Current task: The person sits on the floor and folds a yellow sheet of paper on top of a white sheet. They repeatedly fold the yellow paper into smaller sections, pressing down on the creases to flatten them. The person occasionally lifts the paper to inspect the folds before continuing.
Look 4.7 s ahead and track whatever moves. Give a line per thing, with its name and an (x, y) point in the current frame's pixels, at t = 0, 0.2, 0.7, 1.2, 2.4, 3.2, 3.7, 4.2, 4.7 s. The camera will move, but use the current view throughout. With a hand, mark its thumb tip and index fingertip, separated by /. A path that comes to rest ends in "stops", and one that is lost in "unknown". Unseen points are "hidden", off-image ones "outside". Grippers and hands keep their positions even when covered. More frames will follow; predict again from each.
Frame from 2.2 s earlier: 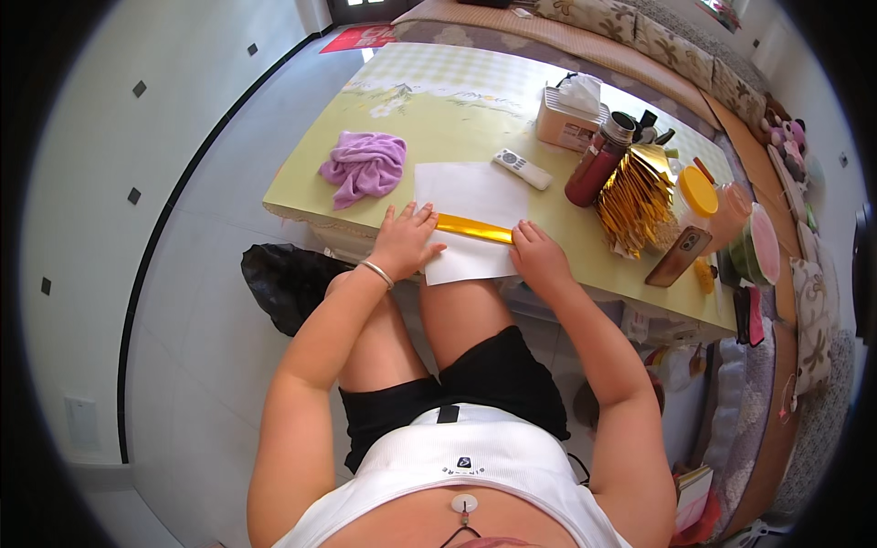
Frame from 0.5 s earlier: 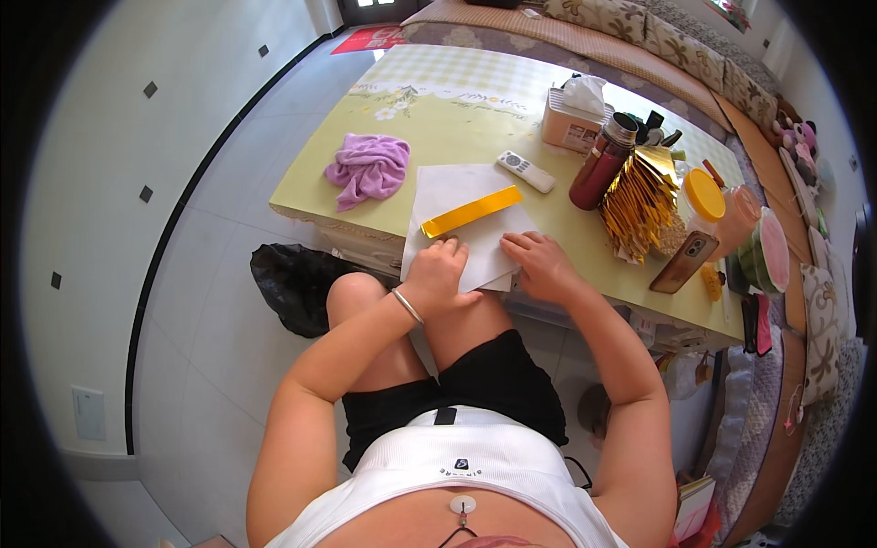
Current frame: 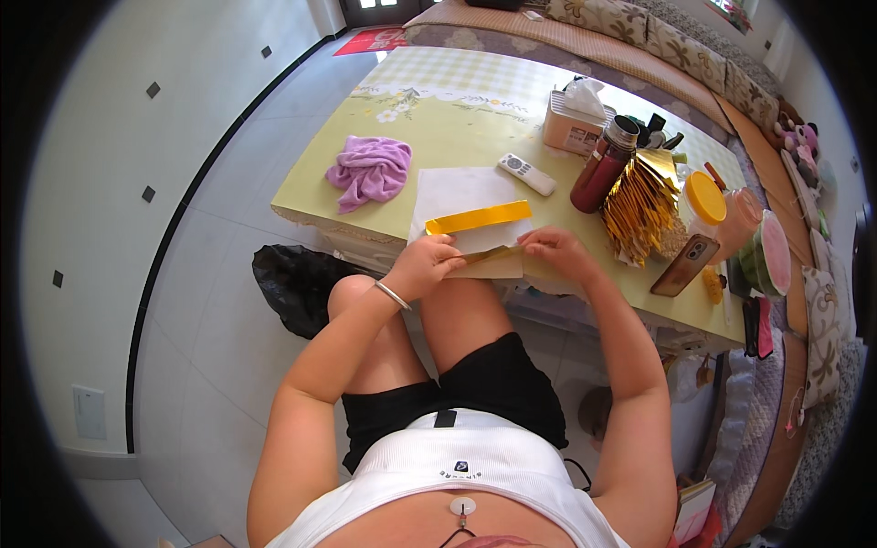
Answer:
gold foil paper sheet with white back: (477, 230) (474, 227) (470, 223) (474, 222) (477, 223) (455, 205) (461, 205) (457, 223) (464, 223)
left hand: (461, 262)/(457, 262) (446, 246)/(442, 243) (438, 223)/(431, 224) (470, 237)/(463, 210) (440, 249)/(443, 229) (470, 228)/(461, 233) (469, 228)/(459, 235) (422, 246)/(435, 234) (445, 237)/(447, 224)
right hand: (525, 251)/(524, 246) (516, 236)/(516, 234) (502, 207)/(510, 209) (498, 208)/(511, 210) (509, 243)/(509, 232) (495, 222)/(501, 212) (466, 259)/(477, 218) (480, 271)/(466, 244) (465, 247)/(472, 241)

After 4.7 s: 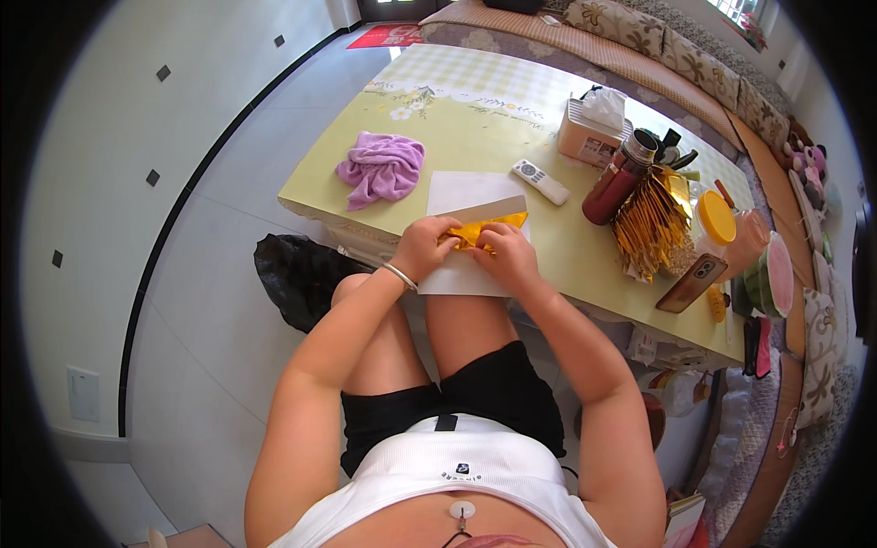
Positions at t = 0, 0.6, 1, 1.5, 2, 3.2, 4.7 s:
gold foil paper sheet with white back: (476, 227) (477, 228) (478, 228) (479, 236) (484, 243) (473, 216) (467, 255)
left hand: (455, 240)/(458, 227) (448, 235)/(446, 213) (450, 236)/(452, 227) (460, 224)/(453, 206) (447, 255)/(454, 233) (426, 230)/(423, 211) (435, 287)/(432, 284)
right hand: (475, 251)/(482, 246) (478, 250)/(474, 229) (474, 249)/(471, 225) (506, 226)/(496, 196) (515, 246)/(510, 219) (527, 227)/(525, 217) (674, 190)/(670, 177)

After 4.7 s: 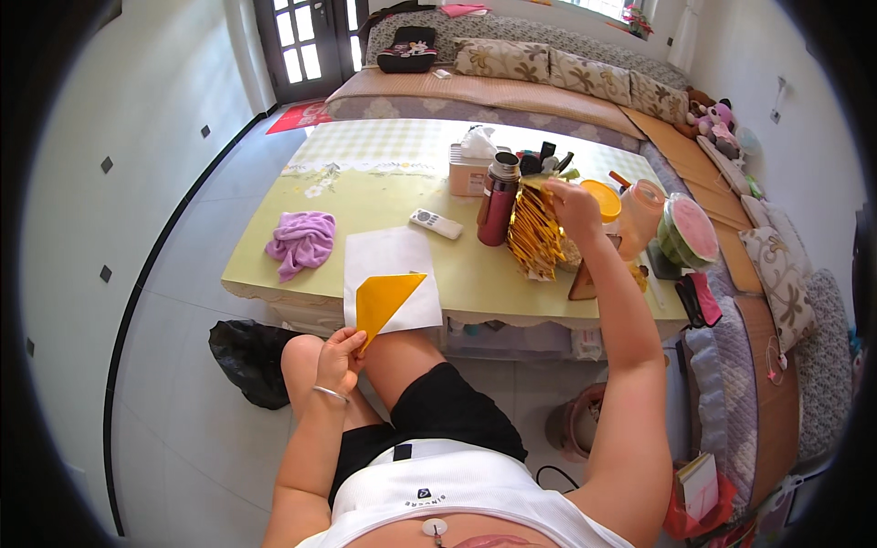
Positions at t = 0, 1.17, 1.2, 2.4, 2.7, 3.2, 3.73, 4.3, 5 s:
gold foil paper sheet with white back: (384, 300) (547, 199) (549, 199) (547, 193) (547, 193) (547, 193) (547, 193) (547, 193) hidden
left hand: (361, 332)/(359, 330) (541, 214)/(536, 232) (538, 214)/(533, 232) outside outside unknown
right hand: (551, 192)/(545, 182) (550, 233)/(561, 217) (550, 231)/(563, 214) (453, 273)/(453, 271) (454, 273)/(455, 273) (452, 272)/(455, 272) (452, 273)/(455, 274) (456, 270)/(458, 270) (474, 260)/(475, 259)

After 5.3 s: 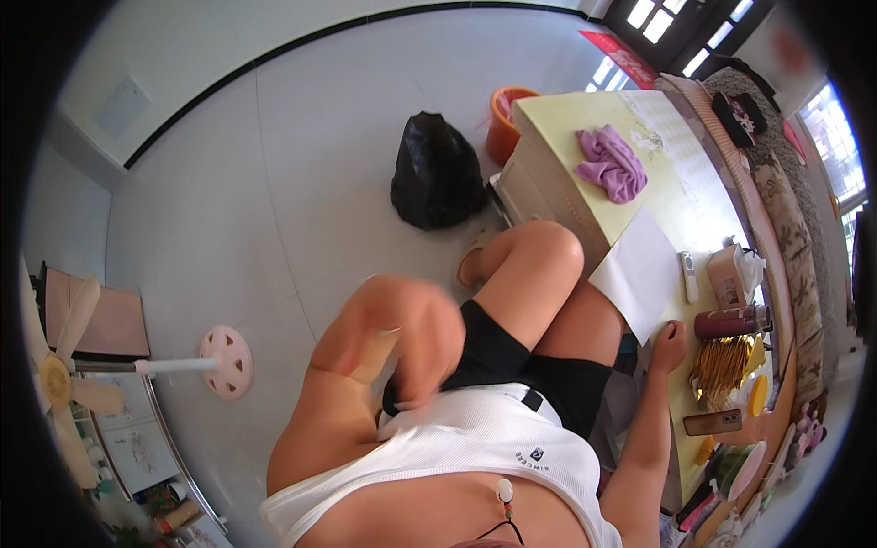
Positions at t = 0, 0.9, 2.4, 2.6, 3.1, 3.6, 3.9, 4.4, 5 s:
left hand: (345, 362)/(424, 383) (439, 172)/(438, 173) (615, 8)/(607, 0) (625, 5)/outside (638, 27)/(629, 19) (629, 31)/(622, 25) (500, 170)/(501, 174) (580, 253)/(623, 237) (603, 261)/(613, 265)
right hand: (672, 324)/(671, 323) (661, 322)/(660, 322) (659, 324)/(660, 324) (660, 325)/(660, 325) (660, 324)/(660, 322) (660, 326)/(660, 325) (660, 328)/(661, 326) (647, 347)/(660, 313) (654, 333)/(655, 322)

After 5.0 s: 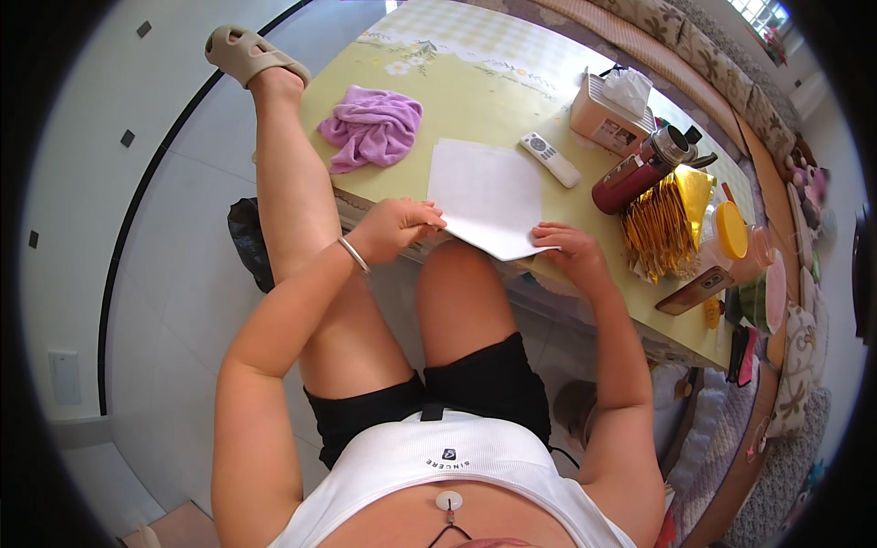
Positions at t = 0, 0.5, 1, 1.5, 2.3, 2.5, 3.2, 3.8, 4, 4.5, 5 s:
left hand: (424, 232)/(439, 225) (425, 224)/(425, 227) (425, 221)/(425, 217) (426, 208)/(423, 219) (437, 203)/(426, 188) (435, 207)/(427, 187) (455, 237)/(474, 214) (429, 211)/(429, 179) (436, 200)/(438, 169) (435, 191)/(437, 187) (445, 181)/(445, 179)
right hand: (546, 251)/(538, 240) (542, 240)/(543, 238) (543, 250)/(546, 242) (552, 242)/(544, 242) (535, 229)/(544, 239) (534, 228)/(544, 240) (521, 223)/(534, 198) (532, 243)/(548, 216) (524, 220)/(530, 201) (531, 218)/(540, 198) (543, 197)/(540, 202)

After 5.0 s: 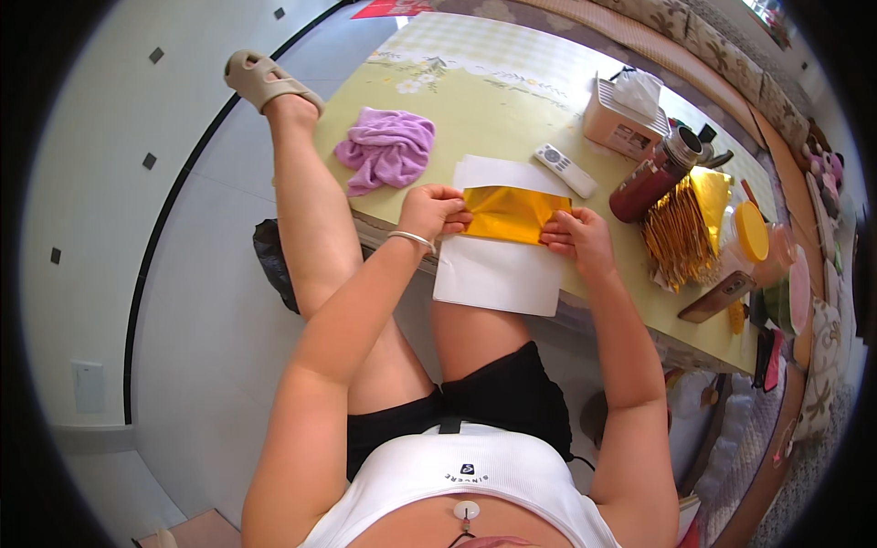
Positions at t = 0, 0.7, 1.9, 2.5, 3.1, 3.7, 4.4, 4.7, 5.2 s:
gold foil paper sheet with white back: (514, 215) (515, 232) (525, 238) (530, 248) (523, 237) (524, 245) (523, 243) (511, 246) (533, 245)
left hand: (463, 199)/(462, 197) (462, 215)/(459, 217) (479, 232)/(467, 233) (488, 252)/(480, 233) (476, 228)/(472, 229) (477, 243)/(463, 245) (499, 255)/(516, 245) (468, 258)/(489, 237) (507, 258)/(499, 250)
right hand: (561, 210)/(558, 215) (568, 227)/(571, 234) (576, 235)/(577, 243) (579, 239)/(588, 246) (574, 230)/(575, 239) (573, 246)/(581, 251) (541, 255)/(553, 225) (548, 276)/(556, 240) (573, 259)/(571, 250)

